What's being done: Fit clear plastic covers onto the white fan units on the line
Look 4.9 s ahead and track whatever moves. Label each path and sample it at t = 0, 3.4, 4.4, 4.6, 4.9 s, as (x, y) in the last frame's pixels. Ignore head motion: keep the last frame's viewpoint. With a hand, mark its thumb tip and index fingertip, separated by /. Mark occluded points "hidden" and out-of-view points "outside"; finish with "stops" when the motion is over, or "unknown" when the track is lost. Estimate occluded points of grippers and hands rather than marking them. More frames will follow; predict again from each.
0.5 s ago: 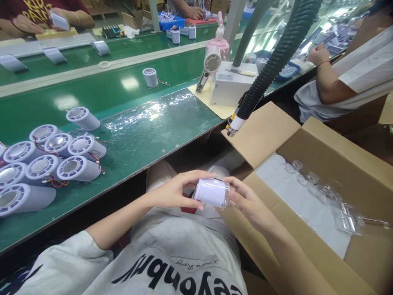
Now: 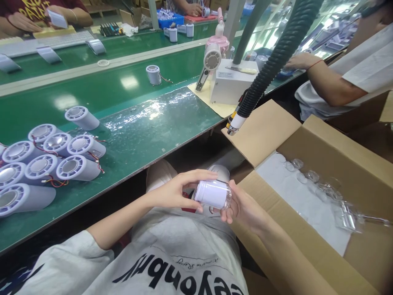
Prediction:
white cylindrical fan unit: (211, 193) (142, 77) stops
white cylindrical fan unit: (82, 117) (175, 165) (203, 178) (202, 181) (203, 186)
clear plastic cover: (220, 195) (143, 80) stops
clear plastic cover: hidden hidden (219, 178) (218, 183) (217, 188)
left hand: (203, 214)/(219, 178) (172, 146)/(183, 156) (203, 193)/(207, 165) (202, 192)/(206, 165) (201, 205)/(210, 167)

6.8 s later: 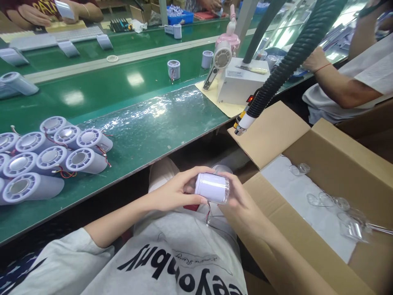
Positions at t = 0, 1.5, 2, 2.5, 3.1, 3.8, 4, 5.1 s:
white cylindrical fan unit: (211, 188) (116, 73) (174, 63) stops
white cylindrical fan unit: (95, 141) (95, 141) (106, 134) (119, 125) (200, 183) (208, 181) (210, 185) (211, 191)
clear plastic cover: (219, 189) (119, 78) (127, 77) stops
clear plastic cover: hidden hidden hidden (246, 171) (221, 186) (223, 185) (221, 187) (219, 194)
left hand: (209, 204)/(216, 173) (127, 84)/(115, 72) unknown

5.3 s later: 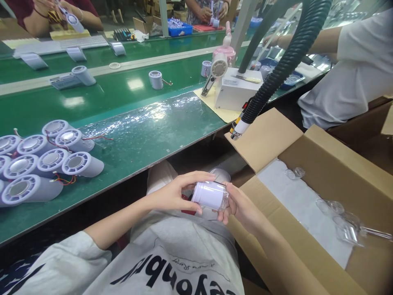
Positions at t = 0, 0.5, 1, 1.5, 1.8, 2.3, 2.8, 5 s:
white cylindrical fan unit: (208, 194) (209, 192) (213, 196) (208, 195) (211, 189) (211, 198) (211, 198) (141, 82)
white cylindrical fan unit: (74, 140) (74, 140) (74, 140) (74, 140) (74, 140) (74, 140) (74, 140) (173, 176)
clear plastic cover: (216, 197) (217, 194) (215, 196) (210, 194) (214, 189) (213, 198) (213, 198) (143, 85)
left hand: (202, 217)/(217, 180) (207, 210)/(214, 180) (205, 215)/(217, 178) (204, 201)/(210, 174) (214, 193)/(216, 180) (203, 205)/(213, 176) (202, 209)/(213, 179) (172, 157)/(180, 170)
right hand: (225, 182)/(216, 196) (228, 180)/(207, 201) (221, 208)/(217, 182) (217, 207)/(210, 182) (216, 203)/(212, 181) (217, 213)/(213, 187) (217, 215)/(212, 189) unknown

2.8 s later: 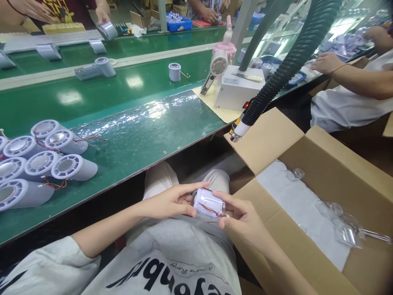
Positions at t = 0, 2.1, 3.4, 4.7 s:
white cylindrical fan unit: (209, 204) (179, 70) stops
white cylindrical fan unit: (66, 142) (165, 181) (197, 189) (200, 199)
clear plastic cover: (211, 204) (179, 72) stops
clear plastic cover: hidden hidden (211, 187) (211, 201)
left hand: (199, 217)/(211, 184) (169, 160)/(177, 174) (199, 206)/(204, 176) (197, 220)/(209, 183)

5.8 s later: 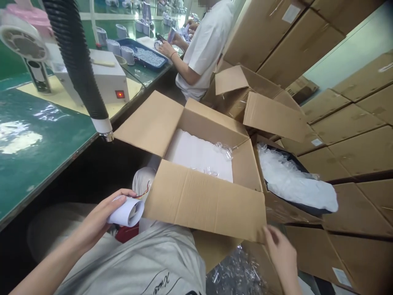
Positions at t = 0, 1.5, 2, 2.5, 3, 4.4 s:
white cylindrical fan unit: (126, 211) (110, 232) (111, 220) (122, 208) (122, 218) (125, 224)
clear plastic cover: hidden (146, 272) (131, 207) (135, 198) (136, 210) (137, 216)
left hand: (131, 193)/(135, 197) (84, 223)/(97, 223) (100, 243)/(98, 212) (95, 245)/(98, 200) (87, 270)/(92, 210) (90, 284)/(85, 228)
right hand: (262, 225)/(259, 226) outside/(135, 294) (97, 227)/(106, 231) (106, 224)/(103, 220) (115, 242)/(98, 225) (106, 210)/(111, 242)

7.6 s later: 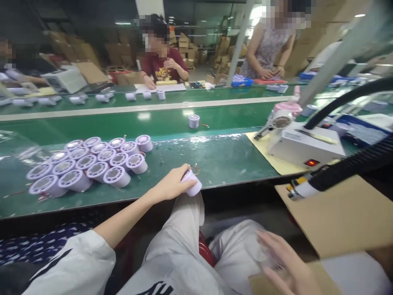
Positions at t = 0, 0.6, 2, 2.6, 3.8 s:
white cylindrical fan unit: (191, 183) (242, 239) (257, 255) (267, 233) (292, 259)
clear plastic cover: (268, 252) (253, 252) (263, 264) (272, 245) (287, 268)
left hand: (195, 181)/(193, 179) (241, 243)/(243, 234) (240, 274)/(260, 237) (254, 242)/(261, 210) (256, 274)/(283, 240)
right hand: (258, 260)/(251, 233) (242, 261)/(245, 264) (260, 275)/(259, 247) (272, 250)/(270, 232) (278, 281)/(285, 252)

